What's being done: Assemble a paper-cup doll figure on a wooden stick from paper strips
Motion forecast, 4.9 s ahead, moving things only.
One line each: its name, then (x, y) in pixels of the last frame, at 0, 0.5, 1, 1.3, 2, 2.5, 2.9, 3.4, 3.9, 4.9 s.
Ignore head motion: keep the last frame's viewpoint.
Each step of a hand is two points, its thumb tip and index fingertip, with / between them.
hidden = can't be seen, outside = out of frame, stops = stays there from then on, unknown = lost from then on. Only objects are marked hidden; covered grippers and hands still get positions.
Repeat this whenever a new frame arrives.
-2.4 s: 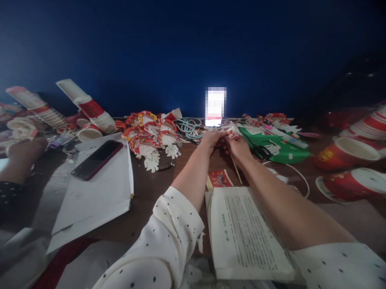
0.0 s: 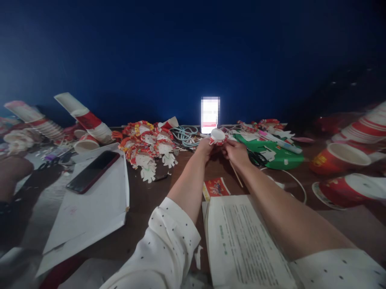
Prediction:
thin wooden stick: (233, 167) (234, 173) (232, 172) (230, 171) (227, 166) (226, 161) (228, 164) (227, 164) (231, 162) (230, 167)
red and white cut paper-cup figure: (218, 137) (216, 140) (215, 139) (213, 138) (217, 135) (220, 132) (219, 133) (219, 131) (222, 130) (217, 136)
right hand: (220, 142)/(221, 146) (219, 143)/(217, 148) (220, 144)/(215, 146) (218, 143)/(213, 141) (216, 140)/(214, 144) (217, 133)/(217, 143) (214, 141)/(216, 138) (215, 140)/(215, 138) (219, 139)/(221, 137) (216, 142)/(215, 142)

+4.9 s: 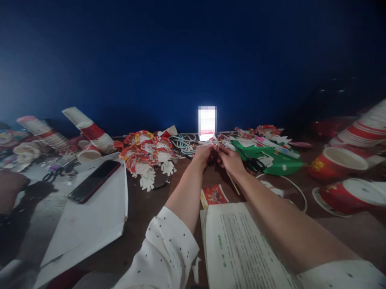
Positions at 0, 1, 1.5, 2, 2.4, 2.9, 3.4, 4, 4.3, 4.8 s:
red and white cut paper-cup figure: (214, 143) (218, 139) (220, 138) (221, 139) (219, 140) (219, 142) (225, 140) (220, 144) (224, 141) (224, 141)
right hand: (214, 149)/(213, 149) (214, 149)/(215, 151) (217, 148)/(217, 147) (221, 146)/(220, 146) (215, 153)/(216, 153) (215, 151)/(216, 147) (218, 149)/(218, 143) (215, 152)/(215, 145) stops

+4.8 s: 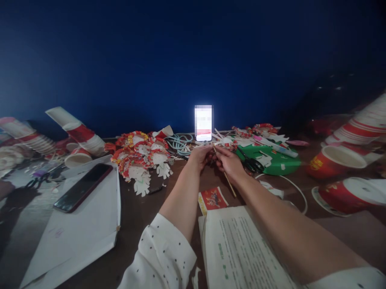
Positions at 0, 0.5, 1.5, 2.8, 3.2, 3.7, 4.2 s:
thin wooden stick: (225, 173) (224, 174) (223, 178) stops
right hand: (214, 153)/(212, 145) (216, 153)/(213, 145) (214, 156)/(208, 152) (215, 158)/(209, 155) (215, 158)/(209, 154) (214, 158)/(210, 151) (216, 156)/(213, 149)

